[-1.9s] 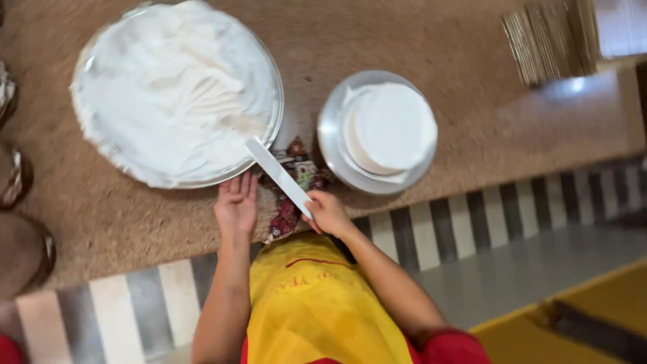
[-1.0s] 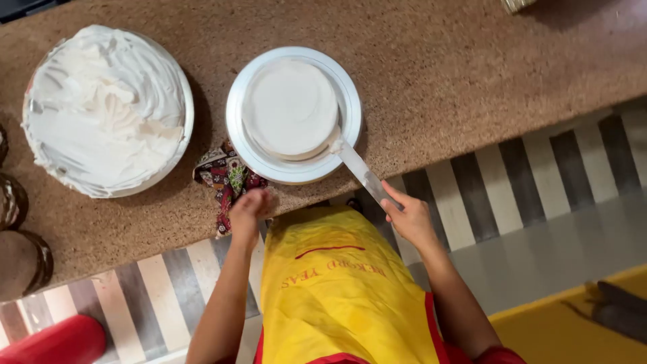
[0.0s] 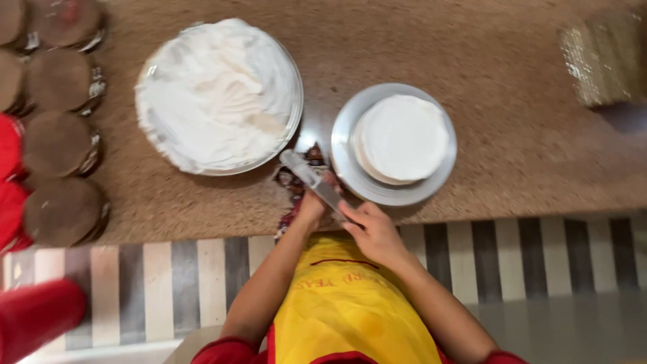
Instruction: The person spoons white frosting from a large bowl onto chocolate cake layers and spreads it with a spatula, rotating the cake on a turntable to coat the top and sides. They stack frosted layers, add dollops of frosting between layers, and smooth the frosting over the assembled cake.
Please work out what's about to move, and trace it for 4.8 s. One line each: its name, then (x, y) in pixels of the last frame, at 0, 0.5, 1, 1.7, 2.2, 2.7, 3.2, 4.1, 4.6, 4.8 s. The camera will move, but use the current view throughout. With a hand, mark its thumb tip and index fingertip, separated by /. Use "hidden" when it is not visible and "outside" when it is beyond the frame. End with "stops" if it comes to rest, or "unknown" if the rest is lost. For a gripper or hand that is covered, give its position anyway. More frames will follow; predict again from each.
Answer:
metal icing spatula with black handle: (328, 194) (400, 184) (410, 185) (406, 190) (407, 178) (421, 196) (420, 190) (418, 191) (418, 194) (395, 230)
left hand: (328, 184)/(335, 185) (357, 183)/(350, 167) (352, 190)/(352, 177) (350, 181)/(352, 173) (348, 175)/(356, 178) (334, 201)/(339, 209) (365, 217)/(366, 224) (370, 232)/(376, 238) (366, 213)/(373, 207) (351, 175)/(350, 152)
right hand: (348, 228)/(343, 206) (409, 221)/(410, 197) (410, 224)/(413, 201) (409, 228)/(414, 205) (408, 219)/(409, 196) (425, 231)/(429, 213) (423, 223)/(424, 206) (421, 219)/(422, 201) (422, 224)/(419, 205) (415, 254)/(402, 235)

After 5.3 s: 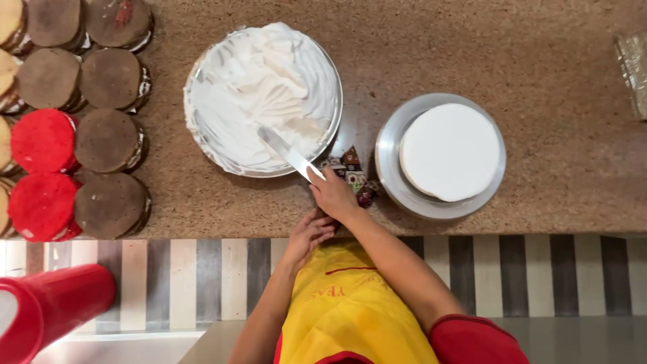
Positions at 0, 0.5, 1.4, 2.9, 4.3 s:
metal icing spatula with black handle: (306, 169) (440, 230) (580, 228) (540, 208) (383, 198)
round white frosted cake: (451, 152) (434, 149) (474, 152) (454, 166) (453, 142)
round metal cake turntable: (441, 157) (428, 155) (476, 152) (454, 159) (444, 146)
left hand: (321, 226)/(320, 206) (361, 140)/(369, 143) (522, 264)/(527, 222) (507, 251)/(502, 207) (355, 186)/(358, 182)
right hand: (315, 188)/(311, 168) (455, 263)/(449, 244) (567, 241)/(577, 226) (530, 215)/(536, 198) (396, 223)/(404, 229)

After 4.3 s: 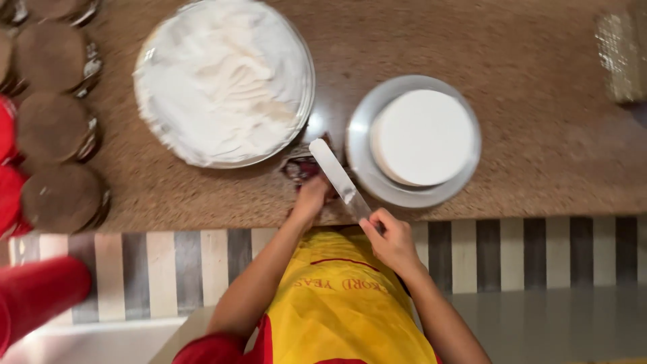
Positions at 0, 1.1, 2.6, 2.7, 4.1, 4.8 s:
metal icing spatula with black handle: (350, 195) (538, 222) (622, 210) (624, 229) (597, 241) (531, 211)
round white frosted cake: (423, 138) (426, 154) (385, 170) (387, 167) (368, 156) (456, 145)
round metal cake turntable: (413, 142) (427, 152) (384, 169) (387, 167) (369, 157) (458, 142)
left hand: (325, 179)/(329, 174) (496, 256)/(496, 206) (329, 161)/(316, 143) (335, 170)/(318, 155) (328, 226)/(325, 221) (490, 260)/(486, 205)
right hand: (362, 222)/(370, 228) (523, 234)/(537, 207) (604, 244)/(621, 211) (618, 241)/(633, 221) (602, 276)/(604, 242) (525, 228)/(533, 202)

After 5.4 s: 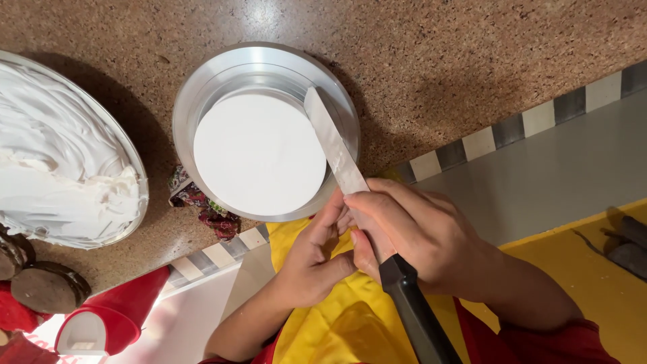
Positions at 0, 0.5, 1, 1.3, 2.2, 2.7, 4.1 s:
metal icing spatula with black handle: (365, 207) (360, 202) (360, 204) (521, 177) (178, 178) (402, 215) (175, 170)
round white frosted cake: (260, 154) (260, 156) (256, 155) (257, 147) (277, 93) (286, 101) (266, 92)
round metal cake turntable: (266, 133) (266, 133) (263, 137) (264, 137) (268, 102) (284, 105) (262, 106)
left hand: (358, 263)/(349, 182) (359, 257)/(347, 178) (357, 256)/(347, 182) (159, 175)/(152, 157) (233, 221)/(229, 199) (196, 74)/(211, 70) (237, 190)/(251, 182)
right hand: (358, 232)/(356, 197) (355, 223)/(353, 190) (356, 228)/(351, 196) (503, 217)/(503, 179) (195, 190)/(204, 183) (396, 228)/(414, 202) (204, 186)/(181, 172)

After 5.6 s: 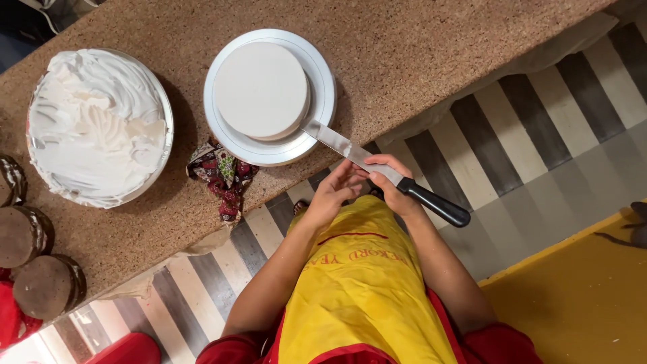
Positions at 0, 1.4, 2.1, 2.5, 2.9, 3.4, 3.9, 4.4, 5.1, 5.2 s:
metal icing spatula with black handle: (376, 166) (526, 117) (581, 153) (571, 152) (551, 80) (535, 124) (408, 101) (400, 112) (402, 108) (378, 125)
round white frosted cake: (262, 91) (278, 91) (296, 83) (296, 83) (296, 83) (296, 83) (295, 90) (286, 92) stops
round metal cake turntable: (270, 97) (284, 99) (295, 93) (295, 93) (295, 93) (295, 93) (298, 97) stops
square gold foil cake board: hidden hidden outside outside (466, 52) (242, 252) (189, 121) (249, 232) (269, 125) (296, 112)
left hand: (355, 193)/(359, 160) (289, 173)/(271, 152) outside outside (447, 80)/(435, 74) (278, 205)/(288, 205) (228, 152)/(253, 139) (295, 206)/(302, 211) (278, 182)/(284, 168) (291, 169)/(299, 159)
right hand: (372, 174)/(367, 162) (520, 161)/(526, 123) (563, 168)/(575, 167) (559, 166)/(569, 164) (565, 105)/(567, 80) (546, 135)/(534, 125) (418, 112)/(408, 89) (413, 121)/(401, 103) (422, 136)/(414, 116) (401, 146)/(393, 128)

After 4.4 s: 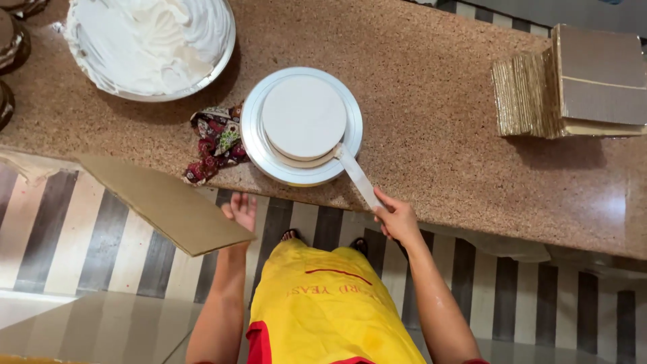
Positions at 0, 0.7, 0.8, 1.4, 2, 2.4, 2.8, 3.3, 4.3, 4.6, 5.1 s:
metal icing spatula with black handle: (370, 195) (373, 191) (346, 190) (374, 241) (344, 216) (364, 223) (300, 187) (362, 235) (322, 176) (338, 201) (379, 239)
round white frosted cake: (304, 117) (304, 117) (304, 117) (304, 117) (304, 117) (304, 117) (304, 117) (304, 117) (266, 108) (289, 130) (362, 147)
square gold foil cake board: (167, 202) (260, 126) (289, 133) (221, 125) (238, 122) (222, 122) (241, 131) (188, 154) (143, 142) (121, 128) (356, 176)
left hand: (228, 210)/(231, 218) (230, 177)/(245, 170) (250, 173)/(263, 172) (198, 170)/(215, 159) (200, 174)/(215, 162) (187, 178)/(201, 166) (203, 175)/(214, 169) (195, 173)/(221, 167) (141, 179)/(176, 164) (110, 176)/(123, 170) (301, 157)/(319, 168)
right hand: (375, 209)/(375, 189) (374, 225)/(378, 204) (353, 220)/(356, 201) (379, 249)/(376, 237) (353, 231)/(347, 217) (370, 236)/(361, 224) (315, 221)/(317, 197) (368, 246)/(363, 236) (328, 183)/(322, 180) (344, 211)/(341, 204) (386, 250)/(380, 241)

